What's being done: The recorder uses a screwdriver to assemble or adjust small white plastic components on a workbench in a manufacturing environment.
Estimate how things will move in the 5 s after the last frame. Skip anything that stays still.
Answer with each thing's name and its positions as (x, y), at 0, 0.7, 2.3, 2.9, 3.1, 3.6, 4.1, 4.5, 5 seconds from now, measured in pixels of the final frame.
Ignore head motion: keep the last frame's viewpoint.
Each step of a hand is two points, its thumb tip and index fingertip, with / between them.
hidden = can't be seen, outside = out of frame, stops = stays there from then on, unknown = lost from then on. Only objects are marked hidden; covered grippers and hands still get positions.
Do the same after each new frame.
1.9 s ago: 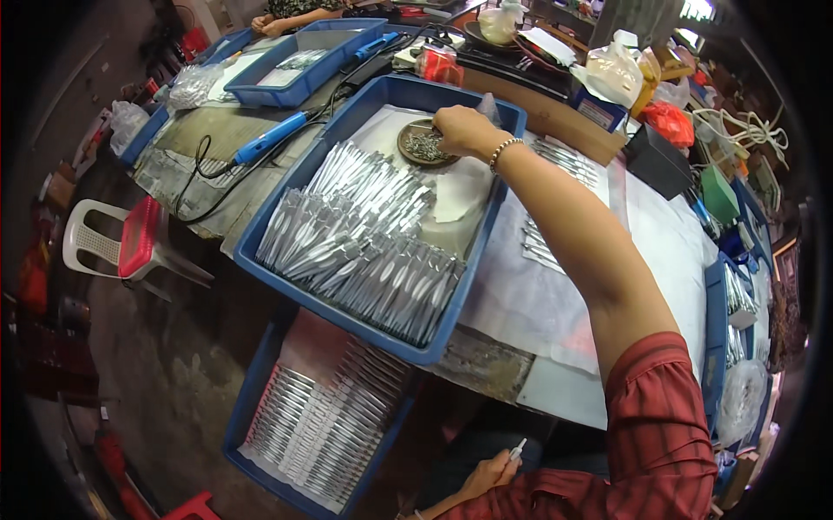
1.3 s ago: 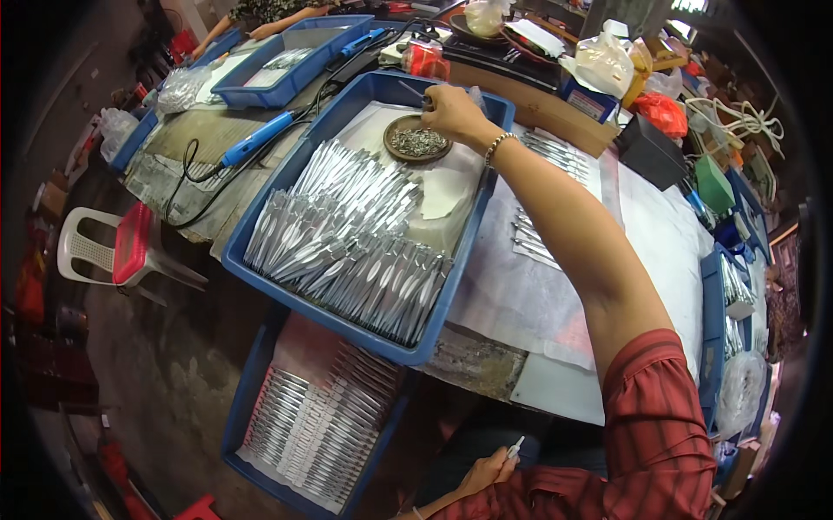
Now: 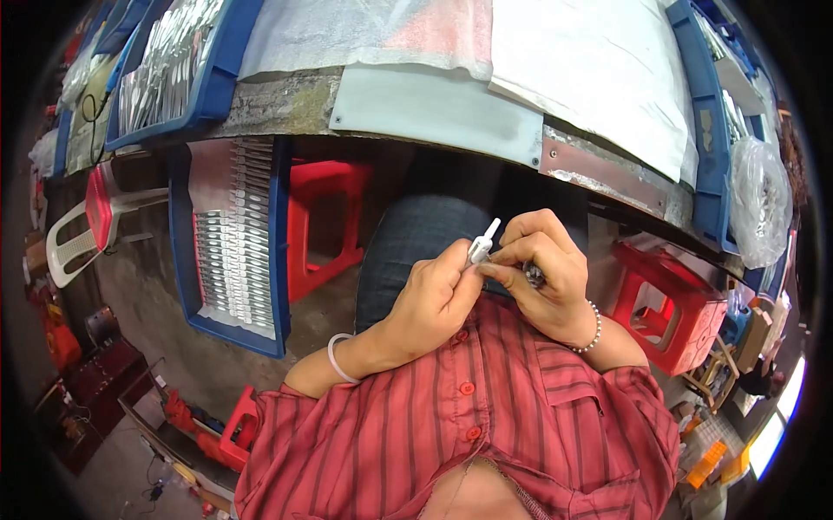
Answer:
silver drawing compass with white plastic head: (478, 251) (469, 240) outside outside outside outside outside outside hidden
small screwdriver with dark handle: (534, 273) (517, 249) outside outside outside (442, 277) (465, 264) (477, 239) (472, 267)
left hand: (479, 272)/(474, 269) (462, 263)/(462, 252) (364, 207)/(399, 159) (421, 247)/(424, 238) (444, 247)/(427, 219) (380, 208)/(384, 183) outside outside (349, 132)/(362, 112)
right hand: (487, 267)/(502, 258) (471, 254)/(496, 242) outside outside outside (458, 271)/(425, 244) (469, 279)/(458, 259) (470, 252)/(474, 237) (483, 285)/(477, 234)

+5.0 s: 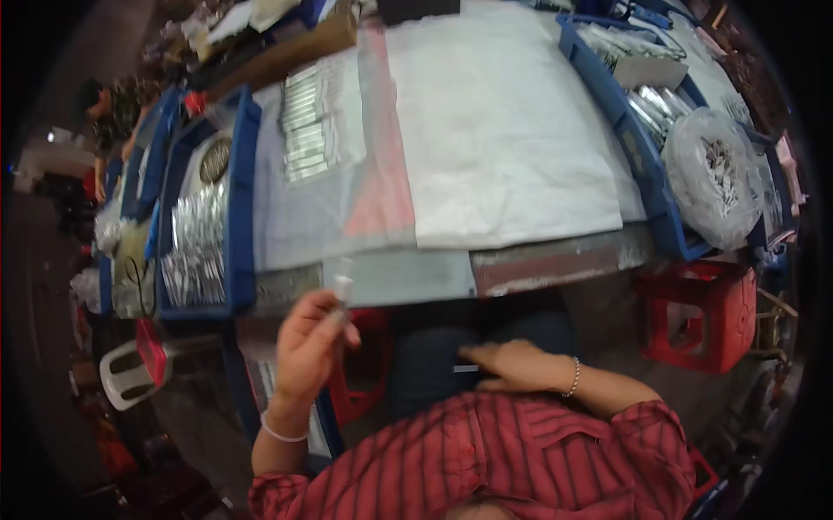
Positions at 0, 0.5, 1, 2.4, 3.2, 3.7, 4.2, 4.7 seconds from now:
silver drawing compass with white plastic head: (340, 302) (440, 350) (444, 351) (448, 345) stops
small screwdriver with dark handle: (472, 369) (464, 357) (467, 356) (473, 350) (460, 350) stops
left hand: (337, 309)/(343, 290) (441, 357)/(456, 361) (446, 356)/(457, 362) (452, 350)/(447, 355) (446, 350)/(451, 362) (447, 349)/(451, 361) (451, 352)/(449, 359) (451, 349)/(450, 354)
right hand: (486, 380)/(470, 342) (491, 377)/(470, 356) (488, 366)/(473, 347) (478, 364)/(458, 345) (490, 370)/(465, 350) (480, 361)/(467, 342) stops

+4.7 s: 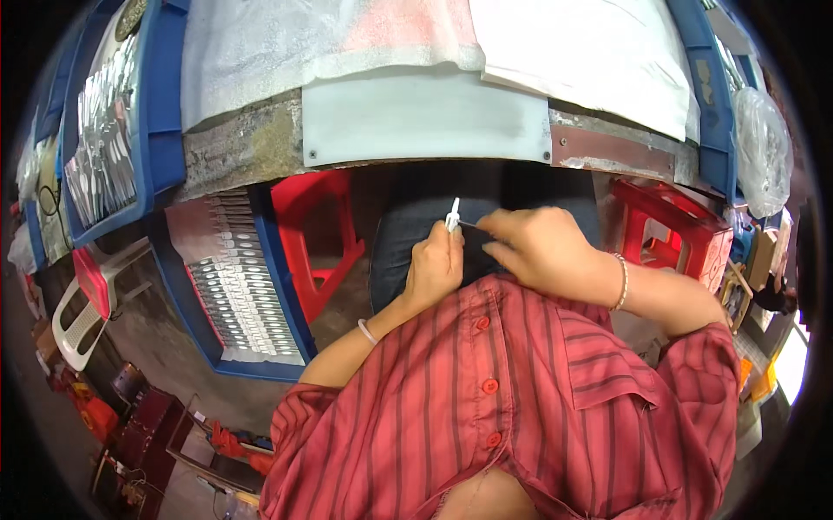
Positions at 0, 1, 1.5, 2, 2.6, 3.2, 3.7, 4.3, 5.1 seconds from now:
silver drawing compass with white plastic head: (452, 222) (453, 220) (454, 219) (457, 220) (459, 217) (454, 221) (450, 216) (456, 224) (430, 233)
small screwdriver with dark handle: (480, 229) (489, 232) (482, 225) (495, 231) (496, 231) (489, 231) (494, 226) (492, 233) (497, 222)
left hand: (458, 230)/(453, 236) (458, 228)/(461, 243) (460, 227)/(455, 234) (463, 230)/(456, 234) (461, 225)/(455, 229) (460, 230)/(459, 241) (456, 223)/(451, 231) (461, 233)/(456, 236) (437, 233)/(452, 241)
right hand: (500, 248)/(486, 223) (520, 265)/(493, 240) (505, 245)/(495, 227) (504, 256)/(471, 223) (492, 244)/(471, 214) (511, 256)/(488, 230) (488, 246)/(476, 222) (505, 249)/(479, 218) (504, 253)/(486, 225)

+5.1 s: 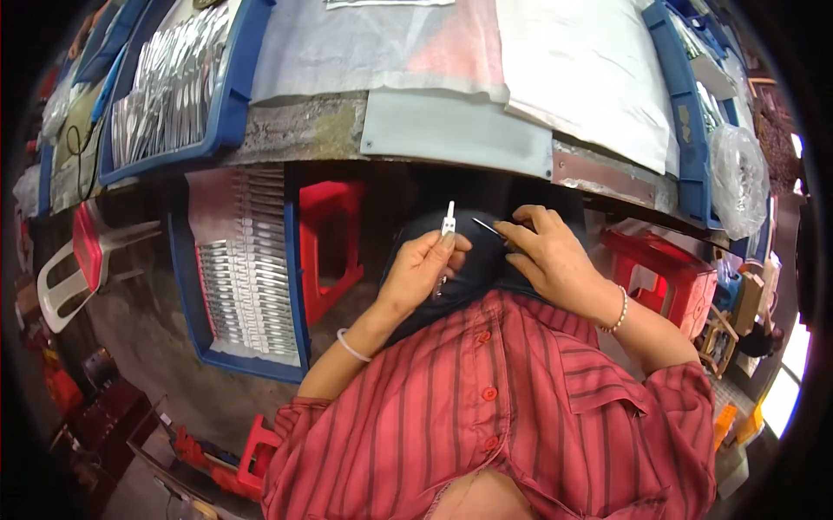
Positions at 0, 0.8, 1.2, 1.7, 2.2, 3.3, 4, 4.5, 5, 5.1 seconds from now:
silver drawing compass with white plastic head: (445, 240) (467, 261) (452, 246) (449, 255) (447, 254) (431, 252) (430, 266) (423, 260) (395, 260) (393, 262)
left hand: (451, 239)/(463, 250) (461, 260)/(463, 253) (446, 249)/(448, 243) (440, 261)/(444, 251) (437, 260)/(442, 251) (427, 254)/(429, 248) (421, 274)/(425, 265) (414, 249)/(449, 253) (380, 258)/(406, 267) (384, 262)/(404, 270)
right hand: (508, 258)/(495, 234) (456, 285)/(469, 299) (440, 274)/(451, 289) (437, 286)/(449, 301) (434, 285)/(447, 300) (424, 270)/(428, 280) (424, 292)/(427, 301) (423, 276)/(422, 290) (442, 271)/(426, 259) (435, 277)/(408, 263)

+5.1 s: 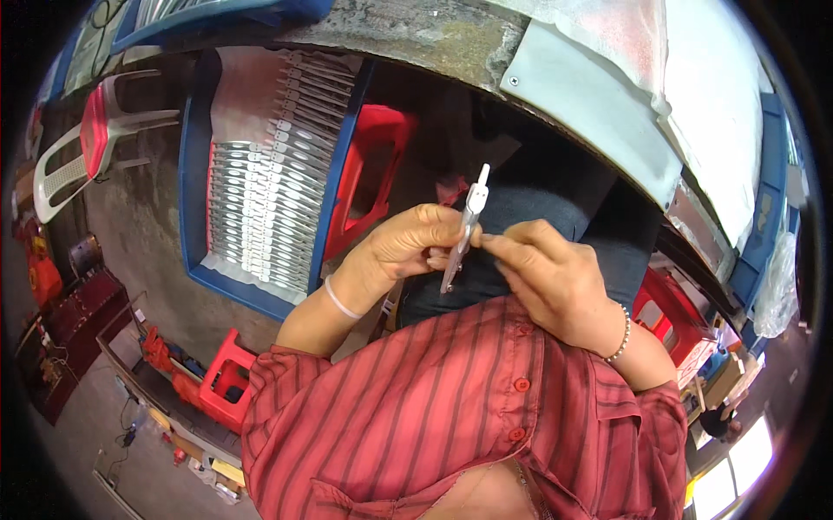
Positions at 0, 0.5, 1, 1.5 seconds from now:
silver drawing compass with white plastic head: (465, 230) (327, 162) (247, 130) (245, 134)
left hand: (456, 228)/(473, 242) (379, 257)/(394, 240) (319, 249)/(313, 234) (320, 249)/(314, 235)
right hand: (513, 266)/(494, 242) (401, 257)/(384, 246) (249, 129)/(248, 121) (249, 123)/(249, 117)

